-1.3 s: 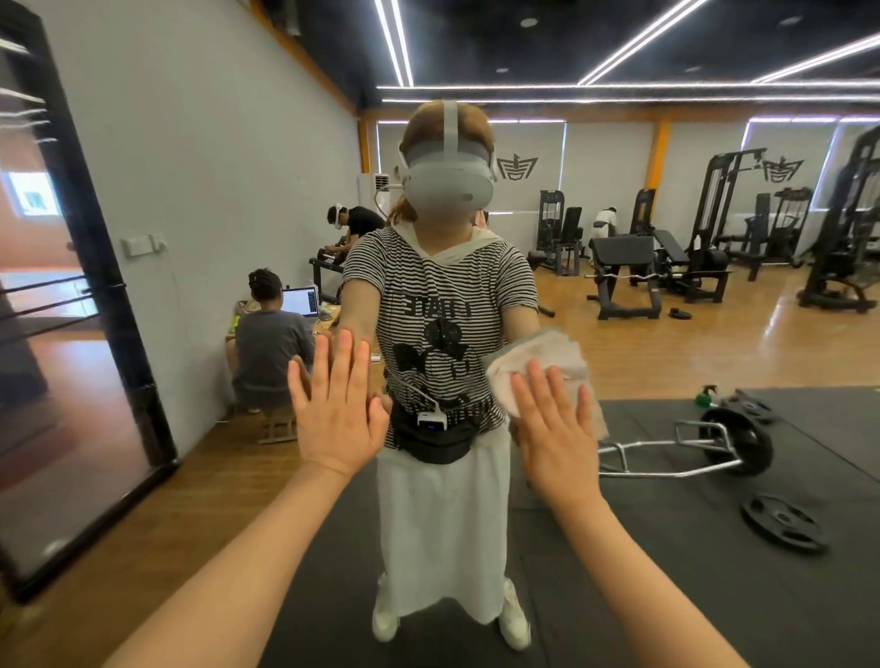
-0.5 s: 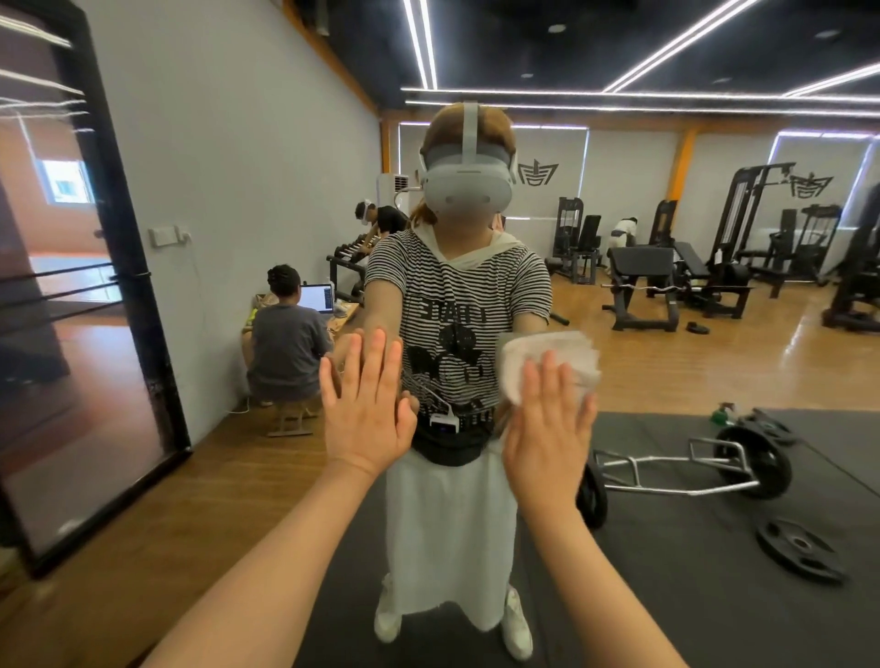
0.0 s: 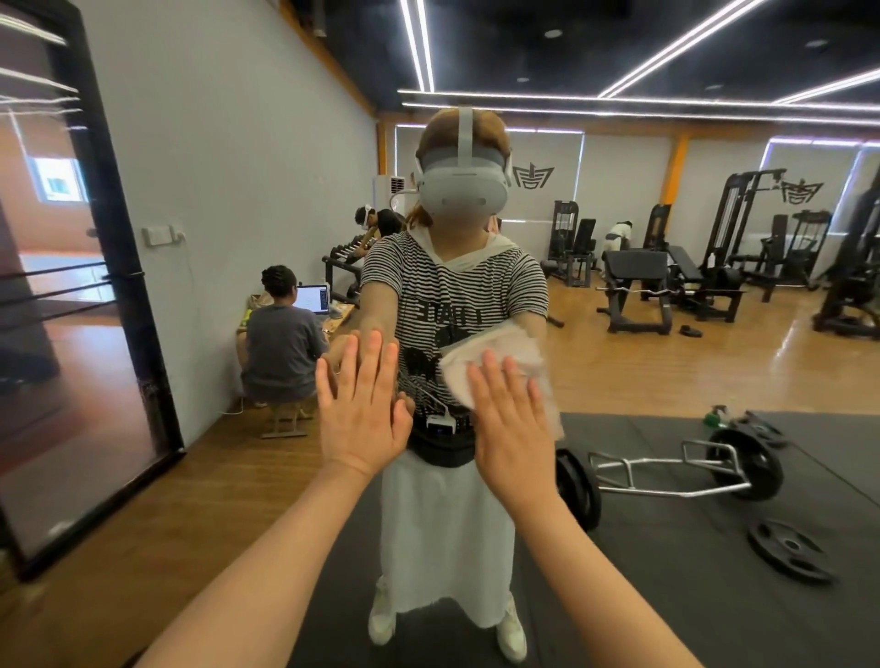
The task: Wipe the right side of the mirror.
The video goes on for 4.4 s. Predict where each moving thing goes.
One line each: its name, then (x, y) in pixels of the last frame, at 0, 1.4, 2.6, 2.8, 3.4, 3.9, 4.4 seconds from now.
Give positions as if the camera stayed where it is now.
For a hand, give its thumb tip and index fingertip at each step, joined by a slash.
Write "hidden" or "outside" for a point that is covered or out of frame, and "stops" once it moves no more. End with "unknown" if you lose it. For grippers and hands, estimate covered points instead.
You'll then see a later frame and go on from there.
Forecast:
white cleaning cloth: (502, 379) (505, 388) (421, 392) (496, 401) (380, 395) (343, 351) (396, 360)
left hand: (397, 393)/(388, 332) (317, 436)/(330, 369) (196, 401)/(174, 347) stops
right hand: (486, 408)/(484, 354) (470, 405)/(487, 357) (399, 413)/(402, 366) (461, 399)/(494, 368) (361, 419)/(349, 370) (300, 356)/(328, 311) (352, 367)/(385, 323)

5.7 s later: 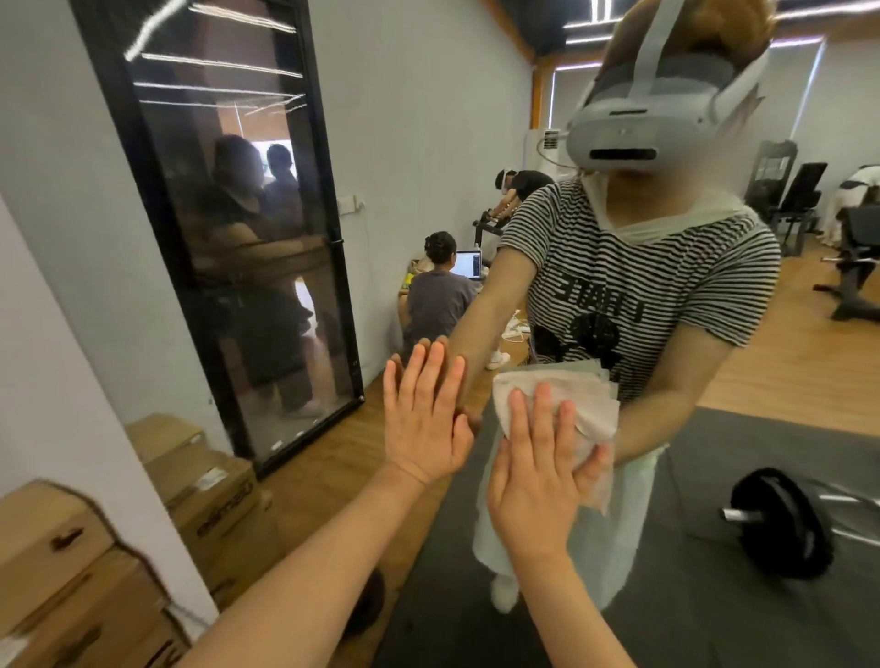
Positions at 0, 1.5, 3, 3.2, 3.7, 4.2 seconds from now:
white cleaning cloth: (557, 424) (548, 432) (467, 399) (432, 398) (365, 374) (372, 331)
left hand: (463, 399)/(453, 339) (266, 373)/(246, 324) (258, 372)/(246, 325) stops
right hand: (508, 438)/(526, 384) (500, 422)/(548, 383) (439, 409)/(470, 364) (397, 386)/(443, 358) (357, 406)/(329, 345) (337, 332)/(369, 285)

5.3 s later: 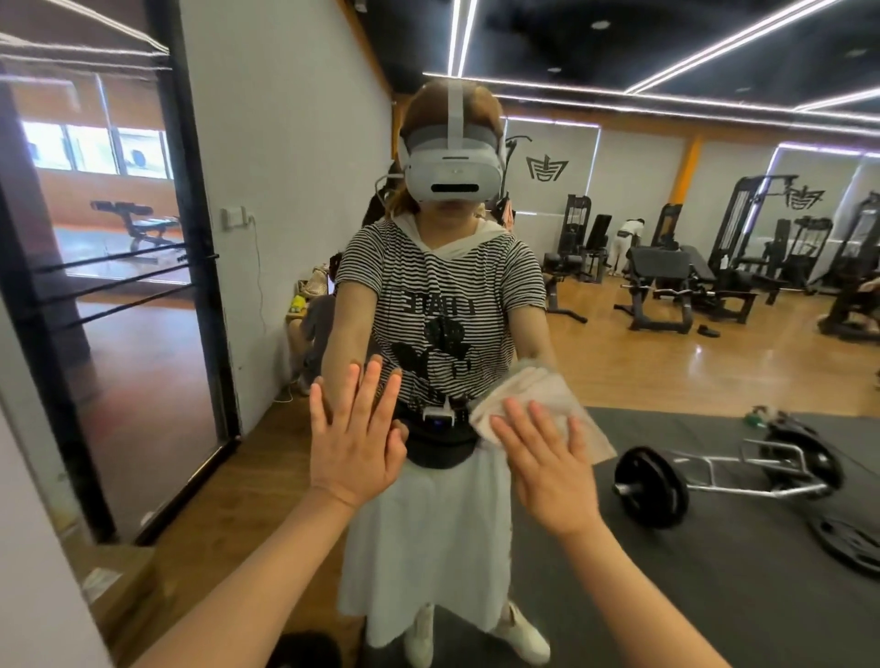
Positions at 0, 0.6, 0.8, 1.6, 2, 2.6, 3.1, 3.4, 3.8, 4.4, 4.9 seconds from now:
white cleaning cloth: (540, 417) (596, 430) (594, 431) (591, 433) (530, 440) (406, 429) (312, 409) (268, 397) (363, 413) (239, 400) (231, 410)
left hand: (396, 417)/(390, 362) (397, 417)/(390, 360) (397, 417)/(390, 361) (396, 415)/(389, 359) (382, 431)/(391, 369) (163, 420)/(153, 364) (172, 424)/(152, 367) (172, 424)/(150, 365) (172, 424)/(148, 367) (141, 433)/(125, 361) (39, 474)/outside
right hand: (518, 453)/(499, 405) (547, 441)/(573, 393) (543, 446)/(578, 397) (553, 455)/(565, 405) (476, 433)/(521, 400) (368, 429)/(405, 391) (297, 443)/(289, 384) (232, 411)/(254, 355) (324, 424)/(366, 379) (212, 428)/(218, 371) (187, 417)/(224, 368)

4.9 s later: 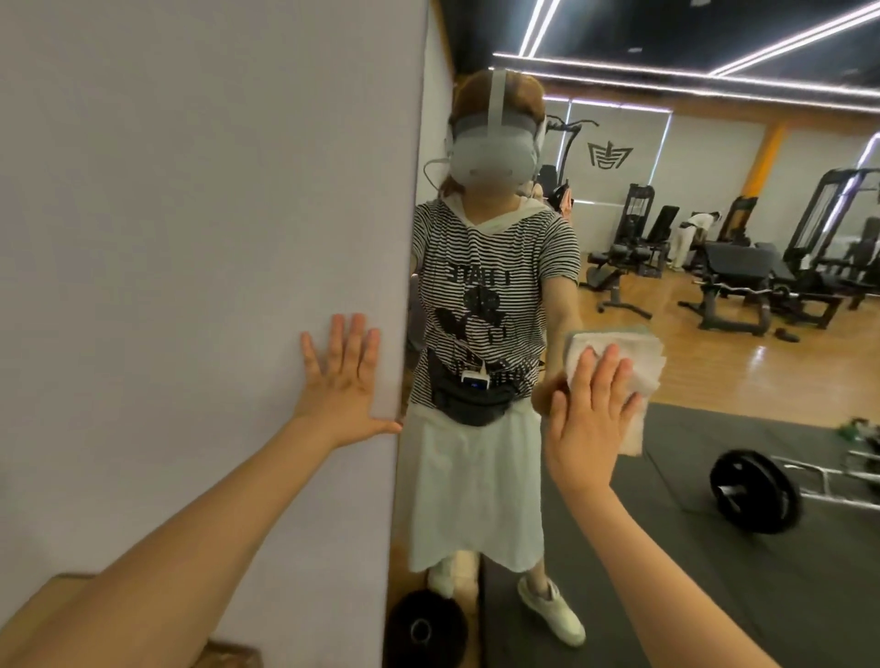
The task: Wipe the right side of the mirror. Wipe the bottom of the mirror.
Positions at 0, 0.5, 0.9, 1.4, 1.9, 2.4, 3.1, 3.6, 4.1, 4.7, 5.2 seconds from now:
white cleaning cloth: (613, 383) (476, 358) (450, 385) (563, 397) (588, 401) (433, 434) (439, 436) (447, 446) (442, 453) (469, 445) (455, 442)
left hand: (402, 426)/(370, 313) (400, 422)/(364, 318) (403, 429)/(366, 314) (402, 427)/(364, 323) (396, 424)/(353, 327) (397, 421)/(357, 330) (425, 473)/(407, 424) (470, 435)/(411, 402) (471, 438)/(429, 412) (496, 451)/(463, 413) (481, 450)/(455, 414)
right hand: (563, 386)/(596, 345) (440, 382)/(440, 336) (427, 419)/(410, 371) (535, 419)/(534, 370) (531, 402)/(571, 364) (397, 455)/(407, 404) (440, 483)/(424, 441) (583, 492)/(583, 435) (610, 464)/(623, 425) stops

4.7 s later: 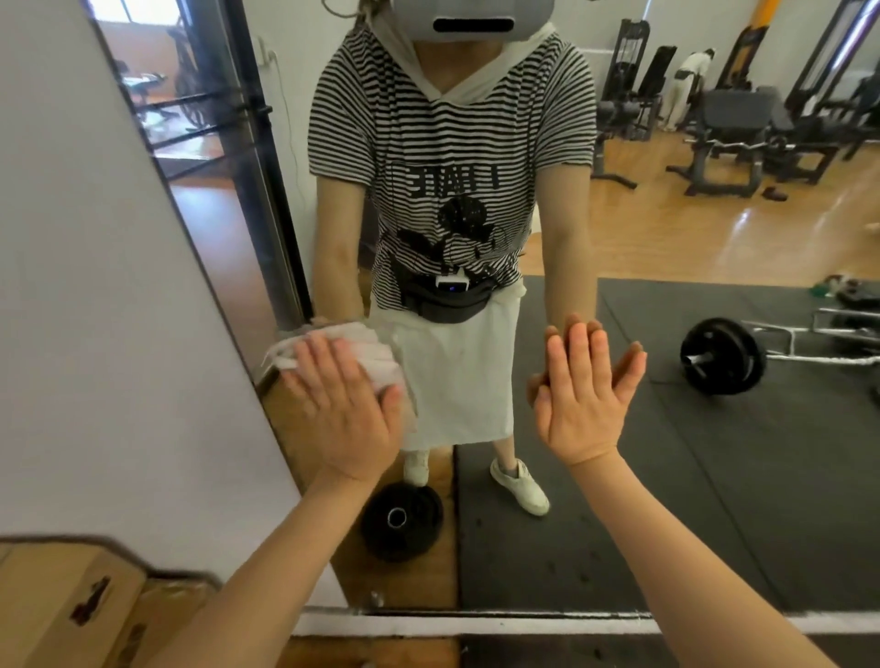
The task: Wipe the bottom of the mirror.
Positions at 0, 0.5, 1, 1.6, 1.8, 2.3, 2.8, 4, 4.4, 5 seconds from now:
white cleaning cloth: (342, 369) (320, 367) (437, 364) (449, 371) (498, 374) (552, 373) (644, 368) (653, 380) (837, 368) outside
left hand: (386, 371)/(326, 326) (366, 372)/(311, 328) (479, 375)/(434, 332) (484, 374)/(433, 328) (532, 380)/(497, 326) (577, 379)/(552, 331) (677, 370)/(652, 322) (572, 429)/(537, 391) (566, 418)/(529, 386) (578, 418)/(544, 379)
right hand: (544, 376)/(556, 326) (543, 377)/(558, 327) (544, 376)/(559, 326) (640, 413)/(631, 348) (673, 405)/(664, 341) (672, 405)/(662, 343) (740, 415)/(719, 357) (594, 414)/(634, 355) (774, 385)/(828, 324) (859, 405)/outside

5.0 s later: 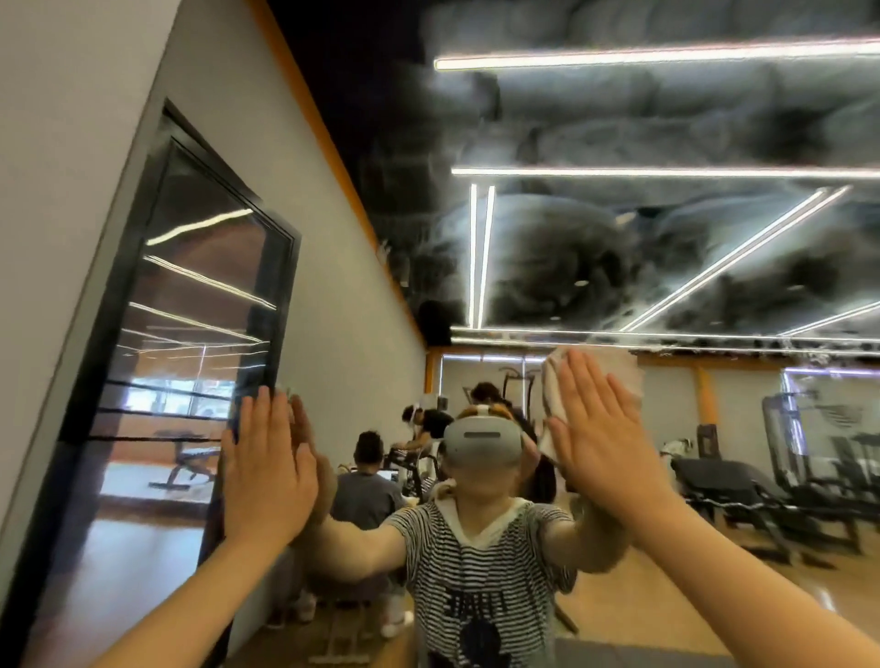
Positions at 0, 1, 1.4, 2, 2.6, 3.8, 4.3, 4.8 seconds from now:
white cleaning cloth: (593, 393) (621, 389) (659, 396) (699, 402) (688, 398) (765, 381) outside (815, 395)
left hand: (307, 438)/(278, 393) (496, 487)/(456, 411) (496, 487)/(454, 413) (498, 484)/(456, 408) (630, 465)/(586, 406) (626, 470)/(573, 418) stops
right hand: (548, 406)/(561, 360) (580, 391)/(597, 342) (630, 415)/(621, 356) (657, 422)/(655, 367) (659, 427)/(649, 379) (725, 404)/(717, 348) (854, 409)/(845, 358) (782, 421)/(762, 372)

